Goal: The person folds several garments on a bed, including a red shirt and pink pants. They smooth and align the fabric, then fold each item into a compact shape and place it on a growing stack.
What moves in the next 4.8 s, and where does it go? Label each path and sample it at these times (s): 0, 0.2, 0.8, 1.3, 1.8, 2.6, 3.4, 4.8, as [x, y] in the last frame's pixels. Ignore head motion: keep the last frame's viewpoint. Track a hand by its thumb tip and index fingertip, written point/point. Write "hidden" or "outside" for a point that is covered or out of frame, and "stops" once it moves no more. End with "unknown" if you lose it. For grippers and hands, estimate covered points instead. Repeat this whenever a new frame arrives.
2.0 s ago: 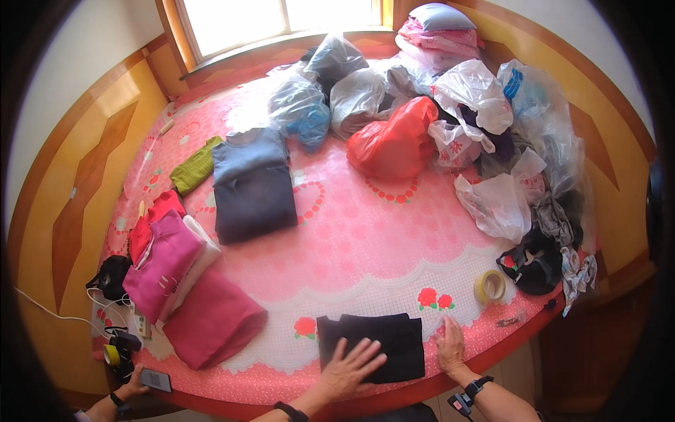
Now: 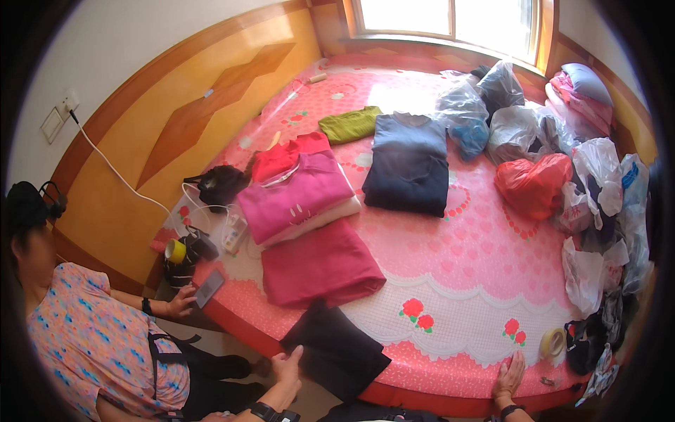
folded black garment: [337, 351] [338, 350] [250, 313] [252, 304] [246, 300] stops
red plastic bag: [533, 186] [533, 186] [533, 186] [533, 186] [533, 186] [533, 186] [534, 184] [488, 321]
left hand: [301, 347]/[288, 352] [309, 349]/[299, 340] [224, 312]/[224, 306] [231, 300]/[212, 289] [298, 284]/[278, 261] [425, 295]/[411, 280] [423, 302]/[410, 285] [436, 316]/[441, 320]
right hand: [505, 367]/[517, 353] [505, 367]/[517, 353] [506, 367]/[518, 352] [504, 369]/[517, 355] [495, 367]/[510, 355] [483, 361]/[492, 348] [511, 197]/[510, 193] [483, 367]/[495, 350]

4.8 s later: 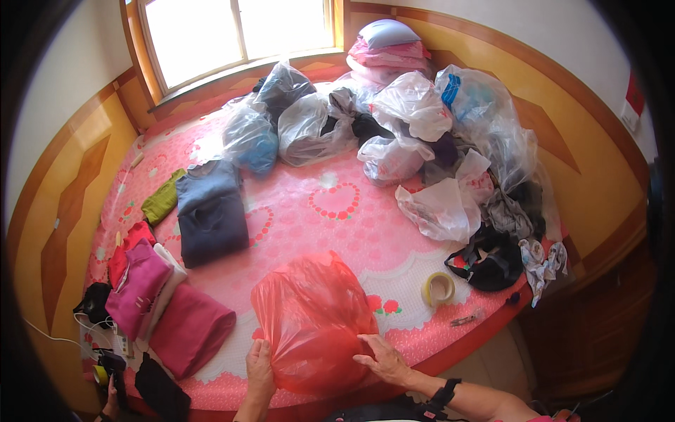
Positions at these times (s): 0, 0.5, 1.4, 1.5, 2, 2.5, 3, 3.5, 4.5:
red plastic bag: [314, 322] [298, 352] [458, 146] [489, 164] [500, 256] stops
coral-red sleeveless shirt: hidden hidden [308, 349] [304, 351] [288, 353] [280, 345] [294, 331] [280, 323] [303, 306]
dark red knitted piece: hidden hidden [347, 286] [347, 286] [347, 286] [344, 299] [294, 225] [273, 227] [273, 227]
crumpled dark red garment with white tag: hidden hidden [380, 301] [380, 301] [380, 301] [380, 301] [362, 240] [357, 246] [357, 246]
bundled pink fleece garment: hidden hidden [338, 377] [338, 377] [338, 377] [338, 377] [338, 377] [335, 327] [374, 216]
left hand: [265, 339]/[274, 340] [201, 334]/[237, 311] [313, 360]/[297, 337] [309, 360]/[295, 344] [284, 343]/[278, 339] [269, 367]/[267, 362] [275, 348]/[273, 345] [271, 331]/[269, 329] [282, 317]/[277, 311]
right hand: [356, 356]/[362, 334] [331, 391]/[340, 329] [510, 155]/[500, 152] [533, 173]/[527, 171] [477, 291]/[482, 284] [365, 325]/[364, 330] [345, 276]/[339, 268] [354, 317]/[357, 297] [338, 306]/[336, 303]

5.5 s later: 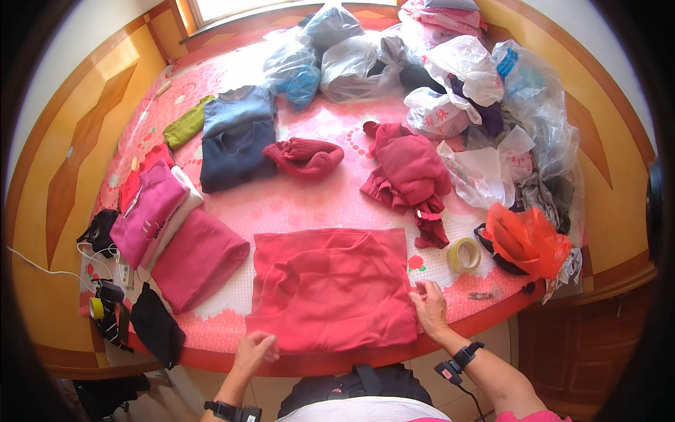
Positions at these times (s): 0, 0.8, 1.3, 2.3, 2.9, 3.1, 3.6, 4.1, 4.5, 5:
coral-red sleeveless shirt: [331, 290] [332, 290] [334, 292] [331, 298] [329, 290] [333, 286] [330, 288] [334, 288] [349, 295] [349, 297]
left hand: [274, 336]/[275, 340] [307, 297]/[303, 294] [295, 309]/[292, 314] [296, 343]/[295, 346] [295, 289]/[296, 293] [294, 289]/[296, 295] [292, 289]/[294, 293] [277, 325]/[263, 306] [279, 331]/[273, 332] [274, 328]/[265, 319]
right hand: [409, 295]/[416, 283] [398, 278]/[397, 281] [411, 287]/[409, 292] [413, 299]/[411, 300] [382, 282]/[390, 265] [331, 334]/[333, 307] [389, 315]/[403, 290] [400, 322]/[413, 308] [431, 306]/[428, 312] [431, 316]/[432, 324]

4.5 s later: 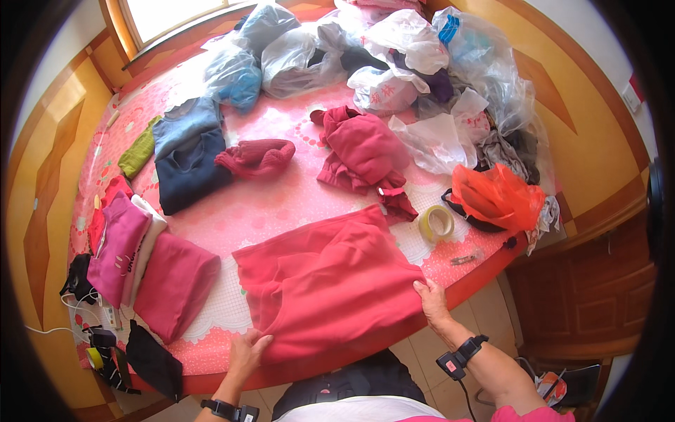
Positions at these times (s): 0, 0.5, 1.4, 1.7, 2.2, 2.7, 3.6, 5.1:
coral-red sleeveless shirt: [329, 287] [329, 289] [290, 300] [316, 295] [324, 296] [320, 292] [310, 273] [308, 282]
left hand: [269, 338]/[264, 341] [264, 336]/[253, 329] [266, 336]/[268, 331] [247, 333]/[248, 329] [272, 298]/[257, 288] [299, 346]/[300, 339] [296, 327]/[291, 323] [259, 373]/[254, 364]
right hand: [414, 280]/[413, 287] [417, 290]/[420, 298] [292, 340]/[289, 321] [393, 288]/[387, 281] [407, 294]/[412, 281] [391, 286]/[388, 281] [365, 295]/[364, 287] [419, 349]/[429, 356]

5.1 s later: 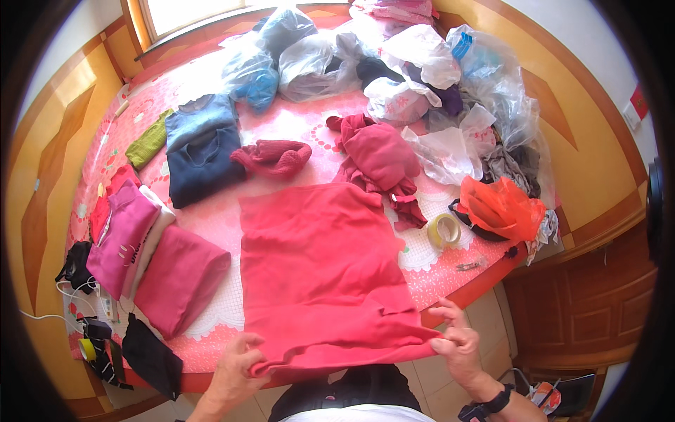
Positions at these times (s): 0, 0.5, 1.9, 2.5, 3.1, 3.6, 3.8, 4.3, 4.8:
coral-red sleeveless shirt: [325, 280] [319, 287] [318, 288] [320, 288] [310, 284] [315, 281] [316, 281] [250, 257] [347, 323]
left hand: [269, 372]/[265, 362] [226, 363]/[223, 340] [337, 418]/[316, 394] outside/[205, 413] [264, 351]/[261, 341] [295, 317]/[307, 321] [293, 321]/[289, 319] [122, 303]/[118, 307] [315, 393]/[306, 394]
right hand: [431, 346]/[440, 353] [333, 400]/[333, 399] [371, 216]/[372, 211] [409, 197]/[397, 194] [400, 230]/[394, 227] [413, 255]/[405, 250] [415, 243]/[410, 238] [408, 122]/[405, 124] [441, 276]/[441, 276]

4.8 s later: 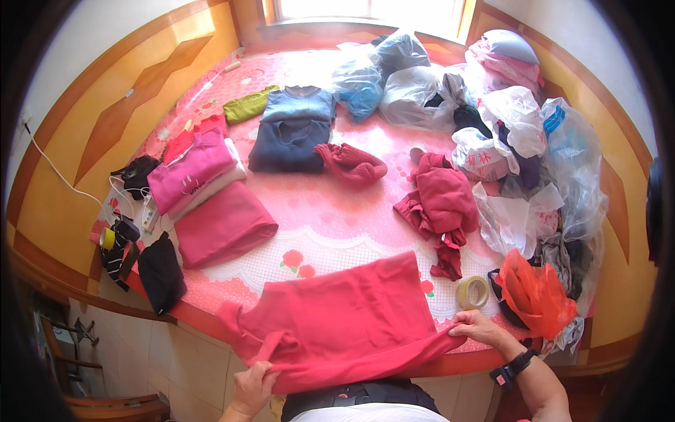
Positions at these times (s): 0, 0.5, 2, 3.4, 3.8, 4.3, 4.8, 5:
coral-red sleeveless shirt: [343, 327] [339, 314] [323, 315] [319, 312] [328, 314] [340, 312] [335, 316] [349, 305]
left hand: [279, 371]/[271, 367] [257, 287]/[251, 279] [242, 311]/[237, 307] [319, 343]/[321, 311] [295, 295]/[286, 275] [282, 318]/[278, 312] [276, 305]/[266, 297] [275, 304]/[269, 294]
right hand: [449, 332]/[449, 332] [419, 279]/[429, 257] [403, 318]/[408, 297] [404, 319]/[408, 298] [402, 320]/[408, 300] [421, 278]/[422, 267] [408, 273]/[418, 260] [404, 274]/[416, 270]

